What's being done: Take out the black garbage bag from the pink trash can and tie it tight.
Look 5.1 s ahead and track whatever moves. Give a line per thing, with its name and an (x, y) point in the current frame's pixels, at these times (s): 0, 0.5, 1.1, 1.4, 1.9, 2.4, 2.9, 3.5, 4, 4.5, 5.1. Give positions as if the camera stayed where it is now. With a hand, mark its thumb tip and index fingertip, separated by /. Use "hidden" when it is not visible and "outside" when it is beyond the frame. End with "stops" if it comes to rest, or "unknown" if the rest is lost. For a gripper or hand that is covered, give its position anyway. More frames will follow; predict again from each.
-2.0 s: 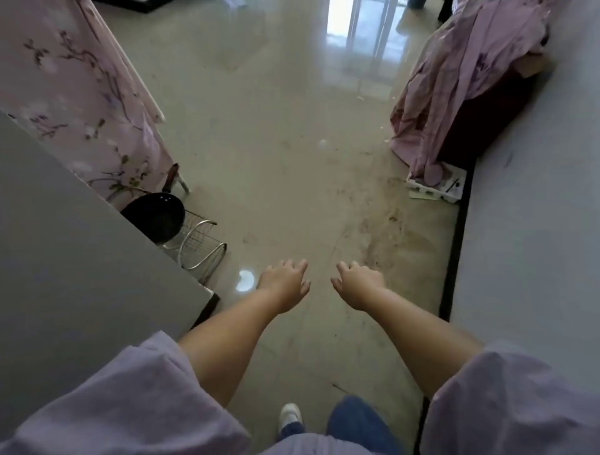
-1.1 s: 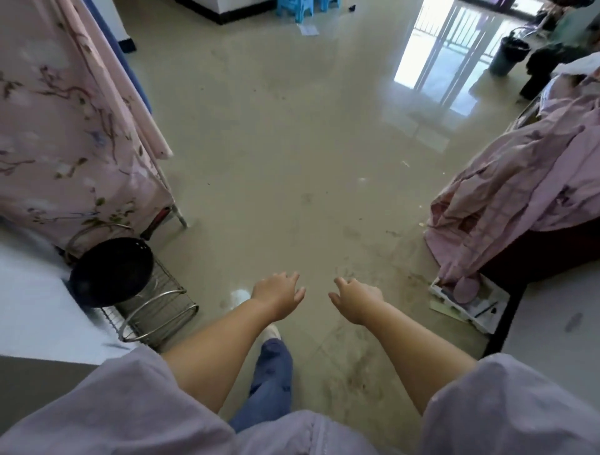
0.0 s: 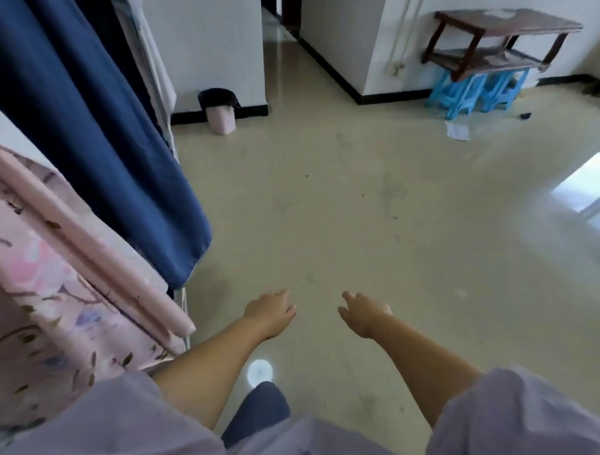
left hand: (293, 304)/(284, 298) (271, 168)/(266, 170) (272, 96)/(266, 102) (255, 81)/(250, 87) (231, 55)/(227, 61) (217, 51)/(214, 58) (206, 95)/(209, 101) (202, 102)/(205, 105) (201, 90)/(202, 90) (213, 93)/(214, 91) (203, 98)/(198, 94)
right hand: (340, 303)/(346, 293) (302, 168)/(306, 168) (296, 95)/(298, 98) (280, 80)/(282, 84) (257, 55)/(259, 60) (239, 52)/(242, 57) (228, 96)/(230, 102) (234, 99)/(234, 100) (232, 87)/(230, 88) (215, 97)/(213, 96) (219, 97)/(217, 97)

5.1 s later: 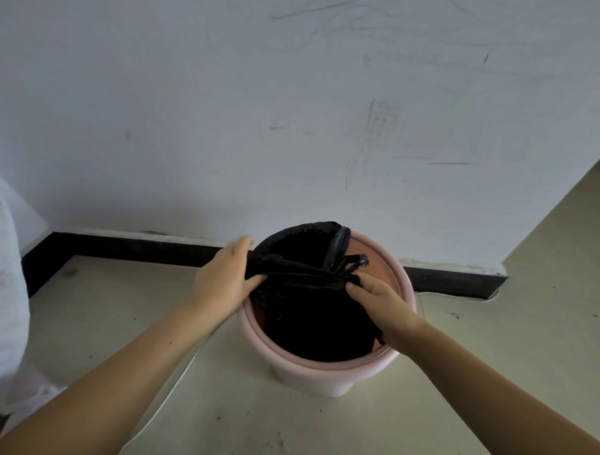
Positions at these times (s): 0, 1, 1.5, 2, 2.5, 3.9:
black garbage bag: (314, 296) (315, 308) (324, 323) (326, 278) (410, 175) (423, 366)
left hand: (266, 270)/(253, 245) (279, 238)/(287, 237) (331, 280)/(341, 284) (274, 283)/(276, 267) (236, 274)/(232, 265) (387, 256)/(415, 261)
right hand: (345, 285)/(331, 288) (330, 292)/(317, 283) (333, 299)/(333, 269) (343, 204)/(345, 216) (527, 78)/(521, 79) (492, 345)/(487, 320)

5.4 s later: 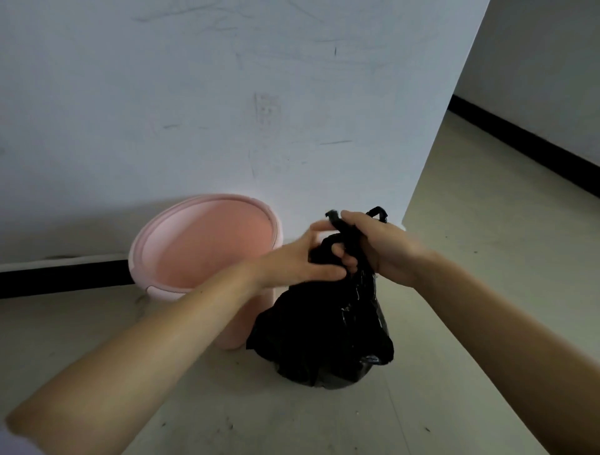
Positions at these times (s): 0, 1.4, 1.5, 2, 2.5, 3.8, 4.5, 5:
black garbage bag: (323, 319) (326, 353) (324, 355) (323, 364) (323, 362) (329, 374) (376, 248) hidden
left hand: (346, 276)/(344, 236) (269, 329)/(260, 336) (253, 338)/(242, 344) (267, 314)/(267, 328) (257, 338)/(250, 344) (338, 314)/(321, 326) (377, 150)/(365, 184) unknown
right hand: (337, 213)/(309, 231) (403, 290)/(403, 312) (422, 317)/(428, 340) (411, 284)/(410, 295) (383, 272)/(369, 270) (348, 321)/(355, 325) (403, 164)/(414, 180) unknown

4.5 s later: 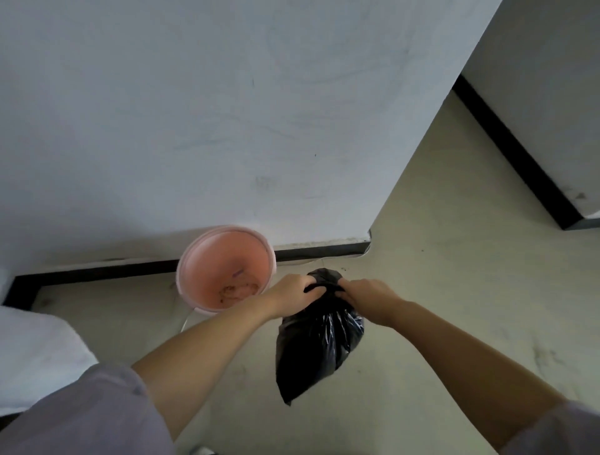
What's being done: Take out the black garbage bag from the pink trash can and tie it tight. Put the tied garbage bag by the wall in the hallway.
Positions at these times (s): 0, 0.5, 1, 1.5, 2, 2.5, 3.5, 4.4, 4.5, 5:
black garbage bag: (316, 338) (320, 323) (268, 295) hidden hidden hidden hidden hidden hidden hidden
left hand: (323, 286)/(318, 295) (334, 191)/(315, 220) (225, 174)/(230, 204) unknown
right hand: (336, 289)/(344, 289) (367, 196)/(378, 208) (260, 158)/(270, 168) unknown

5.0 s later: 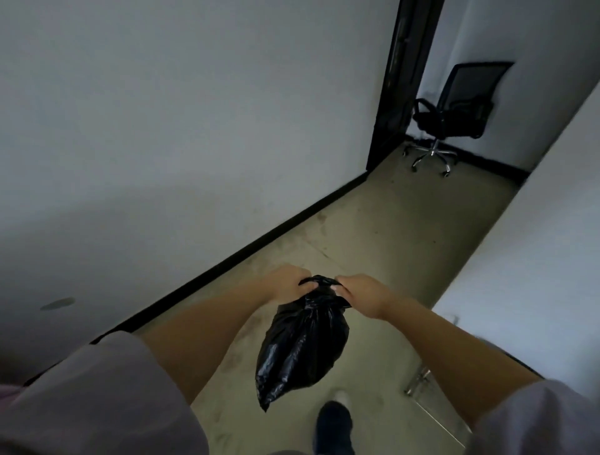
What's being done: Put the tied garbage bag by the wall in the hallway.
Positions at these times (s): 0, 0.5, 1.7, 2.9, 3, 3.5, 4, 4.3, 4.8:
black garbage bag: (303, 341) (341, 241) (378, 161) (357, 191) (357, 195) stops
left hand: (316, 281)/(303, 289) (350, 180)/(340, 189) (385, 115)/(379, 121) (344, 141)/(345, 141) (346, 141)/(346, 139) (347, 142)/(349, 139) (350, 125)/(349, 128) (343, 115)/(342, 118) (344, 131)/(341, 136)
right hand: (333, 284)/(342, 292) (360, 183)/(365, 192) (392, 113)/(395, 117) (363, 165)/(366, 166) (362, 170)/(366, 170) (367, 161)/(366, 161) (366, 127)/(366, 130) (365, 116)/(366, 119) (351, 120)/(351, 126)

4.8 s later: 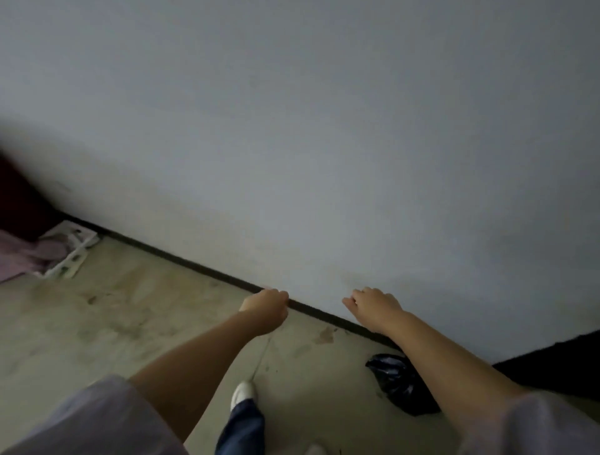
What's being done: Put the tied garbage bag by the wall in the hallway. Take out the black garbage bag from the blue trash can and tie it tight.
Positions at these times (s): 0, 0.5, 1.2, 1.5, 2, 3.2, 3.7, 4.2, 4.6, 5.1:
left hand: (284, 301)/(281, 302) (123, 410)/(117, 424) outside outside outside outside outside outside outside outside
right hand: (345, 297)/(355, 304) (171, 385)/(192, 378) outside outside outside outside outside outside outside outside

